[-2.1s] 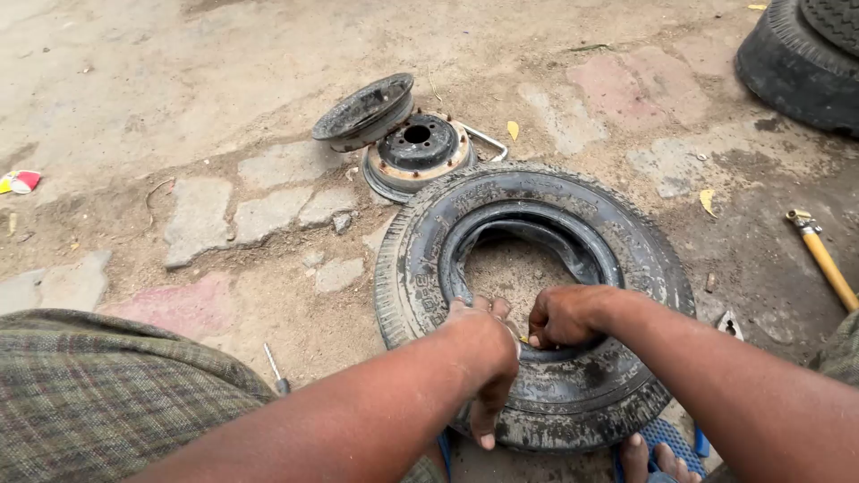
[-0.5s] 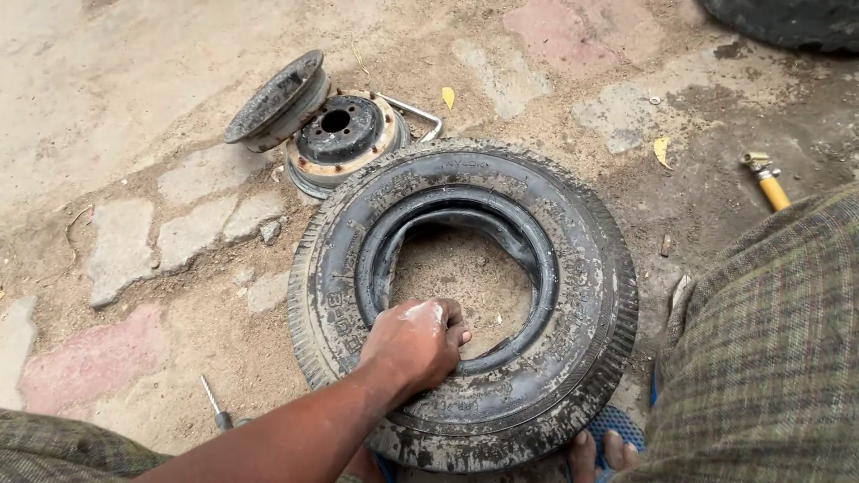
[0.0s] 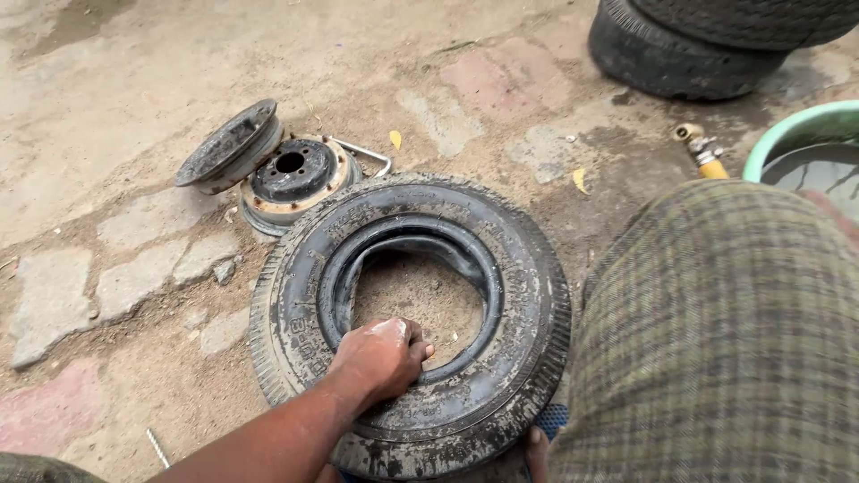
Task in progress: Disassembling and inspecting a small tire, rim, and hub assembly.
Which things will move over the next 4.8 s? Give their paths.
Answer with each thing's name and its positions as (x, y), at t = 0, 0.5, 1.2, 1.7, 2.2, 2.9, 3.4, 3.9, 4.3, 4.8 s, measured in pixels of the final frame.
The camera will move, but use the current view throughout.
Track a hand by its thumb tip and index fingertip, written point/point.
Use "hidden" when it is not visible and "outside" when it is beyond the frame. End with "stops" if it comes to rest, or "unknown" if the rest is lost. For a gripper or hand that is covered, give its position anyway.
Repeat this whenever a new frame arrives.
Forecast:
yellow air hose with brass nozzle: (664, 281) (705, 343) (704, 441) (704, 441) (704, 441) (704, 441) (704, 441) (704, 441) (704, 441) hidden
red-handled valve tool: hidden hidden hidden hidden hidden hidden hidden hidden (514, 192) (451, 282)
left hand: (428, 342)/(417, 353) (433, 369)/(410, 372) (432, 356)/(400, 373) (434, 342)/(402, 366) (432, 342)/(404, 367) (438, 344)/(410, 366) (442, 344)/(420, 363) (429, 357)/(420, 372) (438, 339)/(424, 352) (423, 349)/(416, 344)

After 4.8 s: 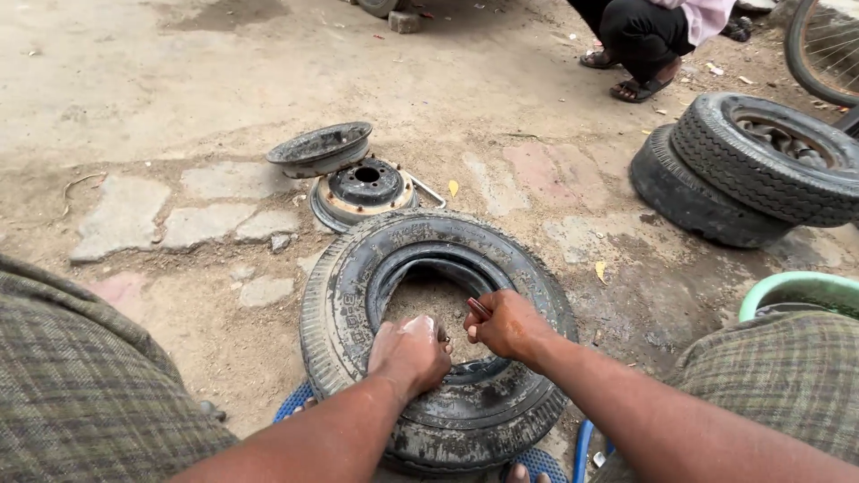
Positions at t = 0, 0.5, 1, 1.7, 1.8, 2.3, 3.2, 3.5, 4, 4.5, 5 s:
red-handled valve tool: (478, 309) (463, 315) (461, 318) (470, 320) (470, 321) (471, 320) (472, 320) (471, 320) (469, 319) (470, 321) (472, 314)
left hand: (445, 351)/(437, 348) (449, 353)/(440, 330) (454, 349)/(451, 336) (458, 350)/(452, 343) stops
right hand: (474, 334)/(476, 333) (456, 336)/(457, 337) (456, 327)/(468, 325) (471, 307)/(474, 305) (471, 305)/(474, 305) (470, 307)/(473, 306) (468, 309)/(475, 301) (469, 301)/(483, 302) (468, 308)/(482, 303) (468, 303)/(487, 304) (481, 263)/(513, 251)

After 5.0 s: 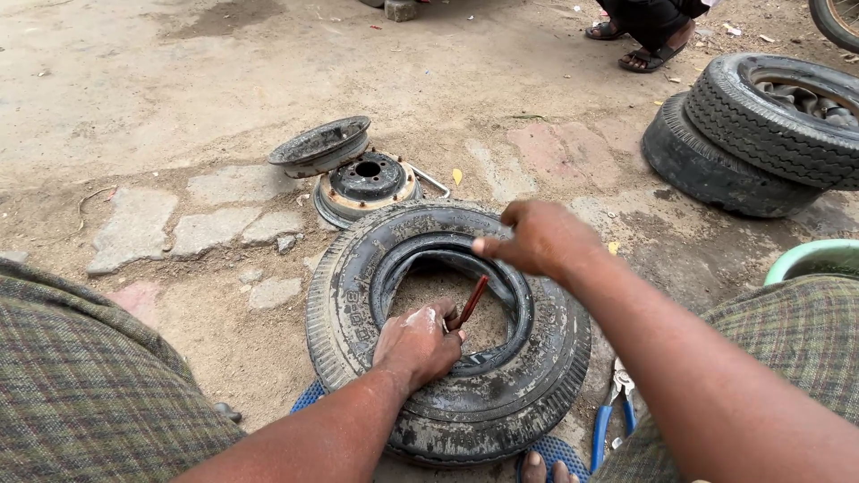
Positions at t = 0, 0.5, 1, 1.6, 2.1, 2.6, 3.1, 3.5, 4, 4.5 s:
red-handled valve tool: (472, 299) (469, 299) (473, 304) (470, 300) (472, 300) (466, 309) (468, 317) (464, 317) (467, 321) outside
left hand: (463, 337)/(455, 329) (459, 340)/(459, 327) (457, 341)/(457, 326) (455, 342)/(456, 329) (457, 342)/(455, 329) (455, 348)/(457, 320) (456, 354)/(440, 359) (459, 357)/(438, 361) (457, 354)/(438, 353) (442, 359)/(436, 362)
right hand: (479, 247)/(513, 233) (520, 195)/(548, 210) (540, 167)/(541, 175) (523, 175)/(531, 190) (507, 206)/(506, 218) (471, 298)/(470, 285) (483, 301)/(480, 300) (469, 298)/(483, 300) (469, 293)/(495, 302) outside

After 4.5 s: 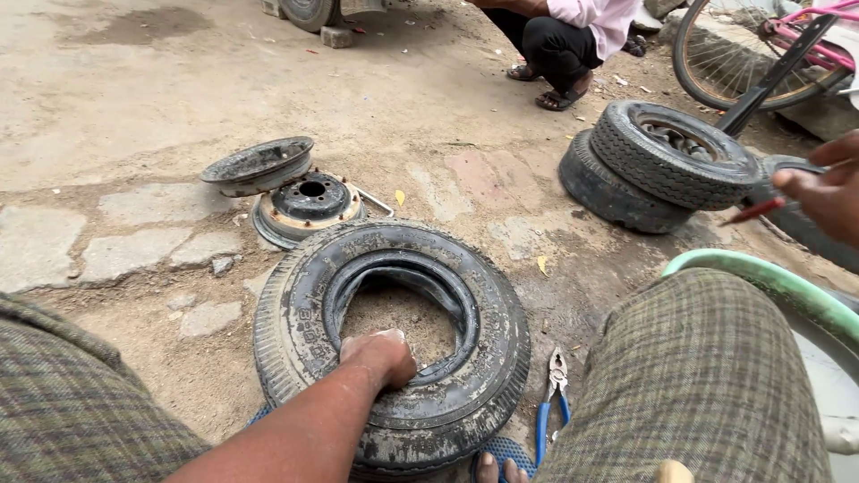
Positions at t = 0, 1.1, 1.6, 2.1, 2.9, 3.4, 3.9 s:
yellow air hose with brass nozzle: (674, 472) (726, 457) (565, 407) (509, 405) (487, 422) (479, 408) (480, 415)
left hand: (400, 366)/(393, 371) (406, 369)/(397, 375) (410, 374)/(398, 374) (409, 353)/(405, 357) (421, 320)/(416, 344) (418, 314)/(405, 335) (416, 318)/(403, 345)
right hand: (760, 204)/(765, 204) (715, 442)/(726, 424) (508, 270)/(471, 315) (440, 320)/(455, 344) (414, 352)/(424, 338) stops

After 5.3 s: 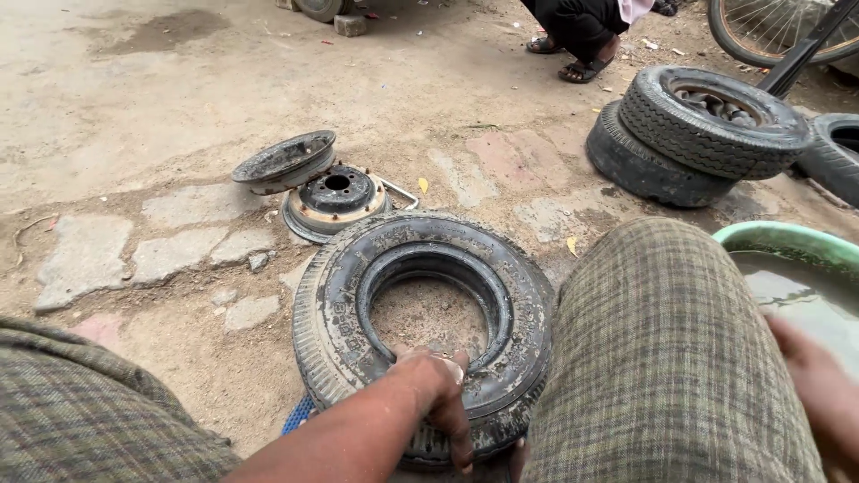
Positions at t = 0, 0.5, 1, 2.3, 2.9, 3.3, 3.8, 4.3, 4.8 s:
ring-shaped metal rim half: (285, 161) (285, 161) (285, 161) (285, 161) (306, 127) (283, 132) (342, 120) (344, 102) (419, 208)
left hand: (465, 473)/(455, 360) (508, 187)/(493, 189) (401, 193)/(374, 171) (436, 243)/(415, 226) (248, 160)/(247, 183) (236, 237)/(247, 246) (335, 144)/(329, 179) (300, 75)/(297, 84) (440, 110)/(412, 104)
right hand: (745, 351)/(737, 324) (760, 311)/(760, 298) (536, 125)/(537, 138) (474, 241)/(482, 225) (478, 237)/(501, 246) (486, 249)/(499, 246) (478, 236)/(488, 231) (492, 206)/(498, 200) (478, 201)/(479, 203)

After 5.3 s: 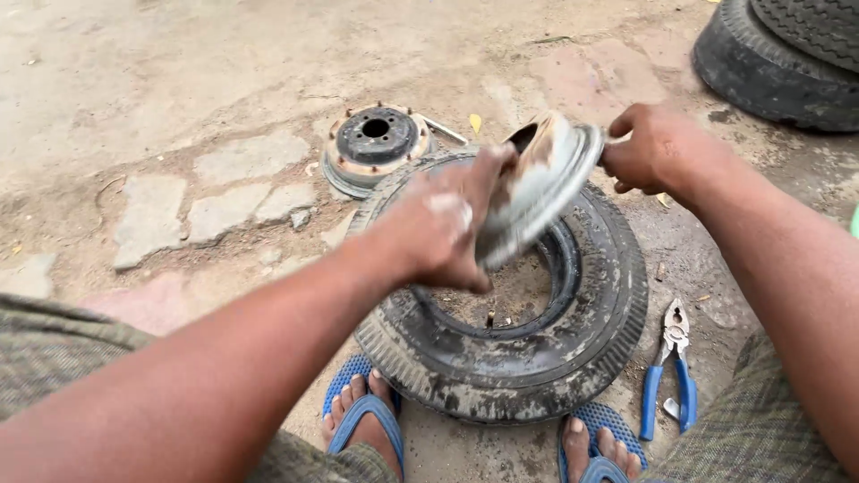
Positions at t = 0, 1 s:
ring-shaped metal rim half: (534, 190) (515, 243)
left hand: (483, 288)/(508, 162) (472, 322)/(502, 279)
right hand: (594, 152)/(633, 121) (592, 195)/(599, 191)

